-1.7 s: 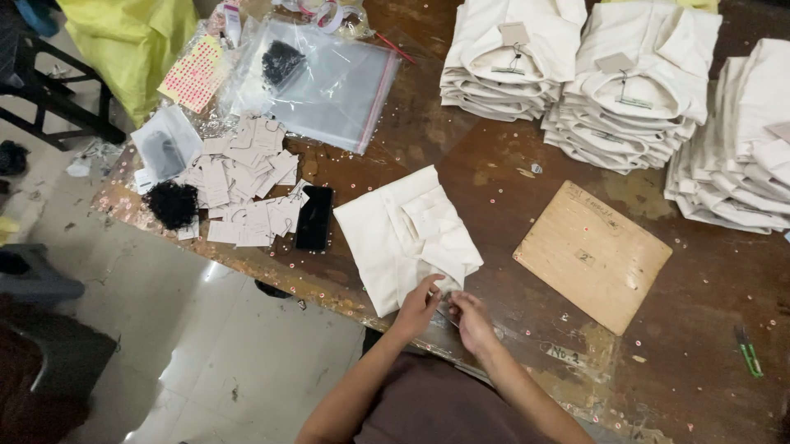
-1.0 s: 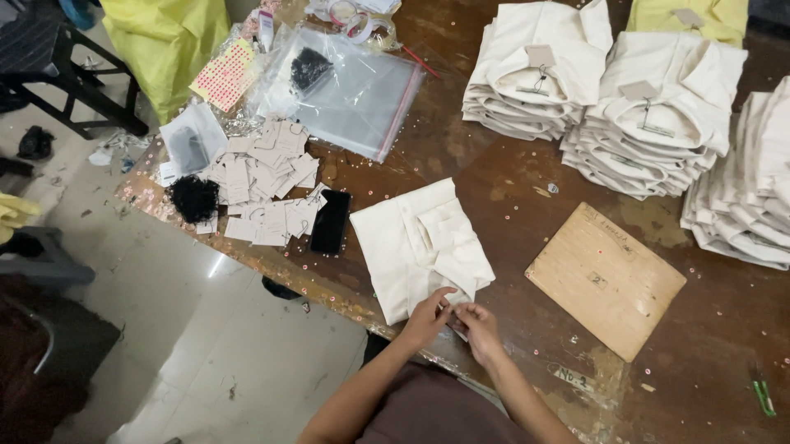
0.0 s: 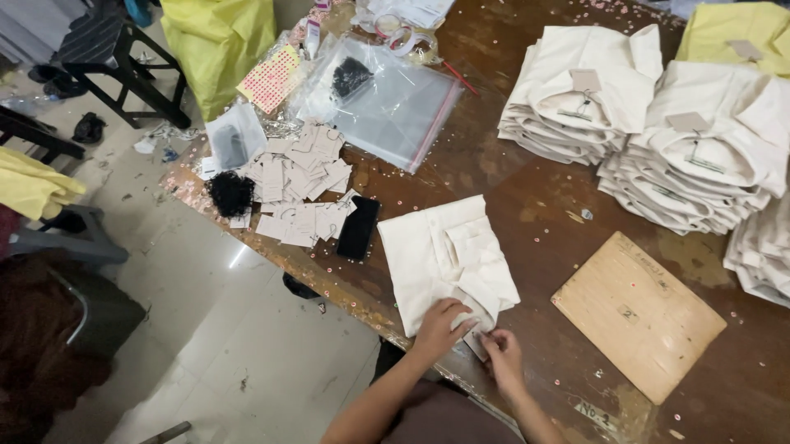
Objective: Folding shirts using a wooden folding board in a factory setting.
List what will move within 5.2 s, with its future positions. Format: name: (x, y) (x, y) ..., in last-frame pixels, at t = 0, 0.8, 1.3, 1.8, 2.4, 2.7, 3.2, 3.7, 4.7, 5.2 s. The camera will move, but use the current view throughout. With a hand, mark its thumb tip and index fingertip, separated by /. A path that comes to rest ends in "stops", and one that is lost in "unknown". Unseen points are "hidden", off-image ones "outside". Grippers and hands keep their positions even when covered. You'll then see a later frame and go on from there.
cream collared shirt: (447, 265) (451, 261) (578, 293) outside (729, 123) stops
cream collared shirt: hidden hidden hidden hidden hidden outside outside outside outside (545, 310)
beige paper hang tag: (476, 343) (464, 288) (572, 330) (736, 174) hidden hidden hidden hidden hidden (744, 145)
left hand: (475, 321)/(470, 310) (428, 275)/(396, 274) (568, 288)/(545, 262) (742, 102)/(713, 64) (480, 361)/(478, 338) outside outside outside (487, 432)/(486, 420) (403, 299)/(397, 283)
right hand: (482, 334)/(491, 339) (478, 249)/(487, 261) (612, 291)/(628, 278) outside (483, 350)/(474, 334) outside outside outside outside (536, 235)/(549, 216)

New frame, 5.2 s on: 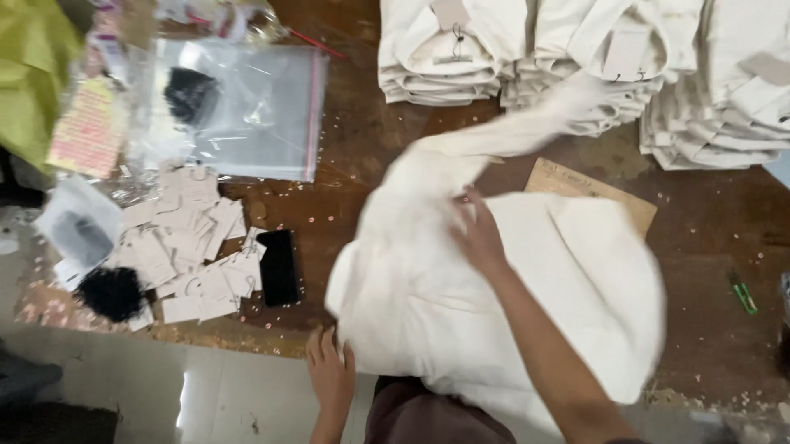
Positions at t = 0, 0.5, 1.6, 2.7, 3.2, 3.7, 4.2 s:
cream collared shirt: (494, 290) (478, 268) (435, 267) (488, 275) (501, 278) (493, 261) (500, 253)
wooden folding board: (595, 191) (595, 191) (522, 255) (367, 245) stops
left hand: (349, 344)/(338, 329) (433, 203)/(427, 183) (333, 320)/(331, 303) (343, 403)/(345, 393) (360, 307)/(352, 276) (370, 345)/(361, 351) (391, 308)/(388, 291)
right hand: (458, 225)/(464, 199) (614, 244)/(624, 234) (591, 277)/(598, 271) (544, 412)/(529, 389) (532, 366)/(547, 351) (380, 418)/(385, 377) (576, 311)/(590, 284)

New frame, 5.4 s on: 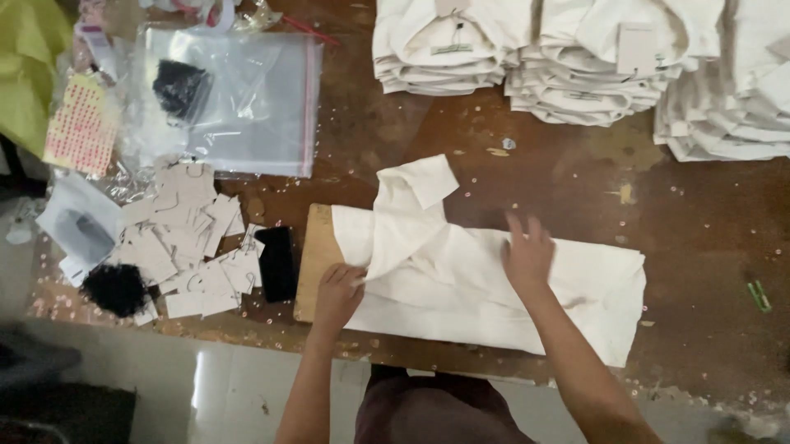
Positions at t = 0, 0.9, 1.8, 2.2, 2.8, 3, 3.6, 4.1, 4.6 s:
cream collared shirt: (475, 277) (469, 292) (465, 278) (453, 274) (419, 280) (399, 275) (380, 271) (413, 281) (414, 272)
wooden folding board: (317, 257) (317, 257) (317, 257) (317, 257) (317, 257) (317, 257) (312, 252) (482, 329) (487, 273)
left hand: (362, 286)/(365, 278) (366, 302)/(365, 282) (602, 371)/(593, 330) (588, 358)/(572, 339) (520, 361)/(498, 344) (387, 337)/(386, 327) (316, 323)/(312, 331) (428, 374)/(430, 373) (438, 357)/(428, 353)
right hand: (508, 245)/(510, 219) (427, 227)/(424, 194) (627, 288)/(637, 261) (590, 261)/(579, 260) (495, 303)/(487, 294) (372, 277)/(367, 273) (370, 236)/(376, 212) (456, 275)/(447, 274) (504, 305)/(506, 304)

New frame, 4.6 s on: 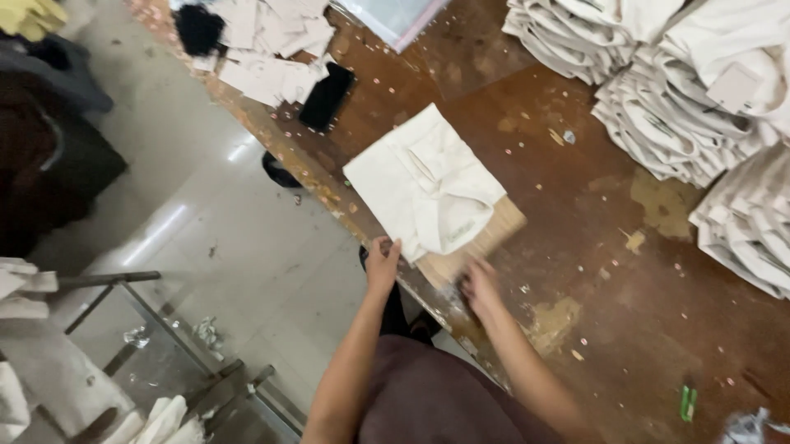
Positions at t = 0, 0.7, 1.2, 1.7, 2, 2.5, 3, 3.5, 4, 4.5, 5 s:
cream collared shirt: (423, 185) (417, 161) (401, 104) (401, 104) (400, 95) (389, 69) (401, 101) (396, 94) (401, 100) stops
wooden folding board: (475, 243) (583, 272) stops
beige paper hang tag: hidden hidden hidden outside outside (357, 143) (365, 144) (371, 144) (377, 111) (376, 110) (374, 169)
left hand: (398, 246)/(390, 244) (351, 168)/(350, 172) outside outside outside (373, 142)/(376, 144) (392, 164)/(399, 159) (390, 138)/(392, 138) (384, 115)/(388, 106) (383, 142)/(399, 125) (381, 137)/(397, 122)
right hand: (472, 266)/(475, 268) (377, 176)/(391, 158) (360, 110)/(374, 92) (364, 106)/(377, 87) (370, 109)/(388, 93) (437, 166)/(429, 171) (403, 172)/(408, 167) (389, 153)/(391, 150) (403, 173)/(407, 167) (394, 162)/(395, 161) (394, 159)/(395, 156)

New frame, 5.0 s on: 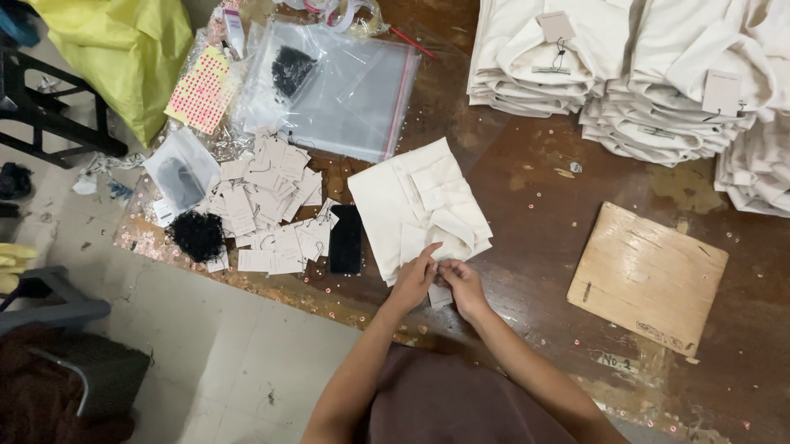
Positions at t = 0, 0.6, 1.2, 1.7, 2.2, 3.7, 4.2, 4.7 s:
cream collared shirt: (420, 210) (420, 210) (420, 210) (420, 211) (414, 199) (547, 41) stops
beige paper hang tag: (441, 295) (438, 291) (439, 290) (436, 277) (419, 220) (513, 68) stops
left hand: (434, 265)/(440, 243) (431, 263)/(435, 239) (438, 264)/(434, 241) (415, 273)/(417, 262) (395, 248)/(371, 244) (427, 274)/(428, 265) outside outside
right hand: (443, 267)/(441, 263) (441, 262)/(439, 259) (441, 267)/(437, 264) (434, 290)/(444, 281) (451, 189)/(473, 174) (434, 287)/(430, 270) outside outside

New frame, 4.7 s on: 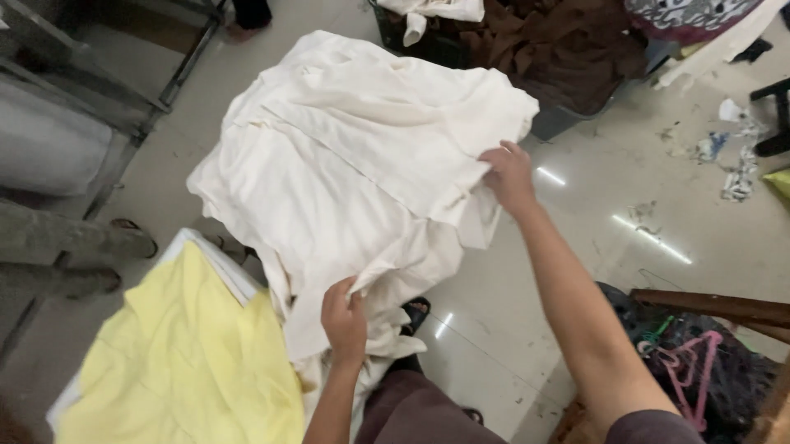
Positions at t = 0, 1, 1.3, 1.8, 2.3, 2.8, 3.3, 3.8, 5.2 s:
cream collared shirt: (364, 166) outside outside outside outside outside outside outside outside
left hand: (355, 294)/(352, 280) outside outside outside outside outside outside outside outside
right hand: (489, 174)/(483, 166) outside outside outside outside outside outside outside outside

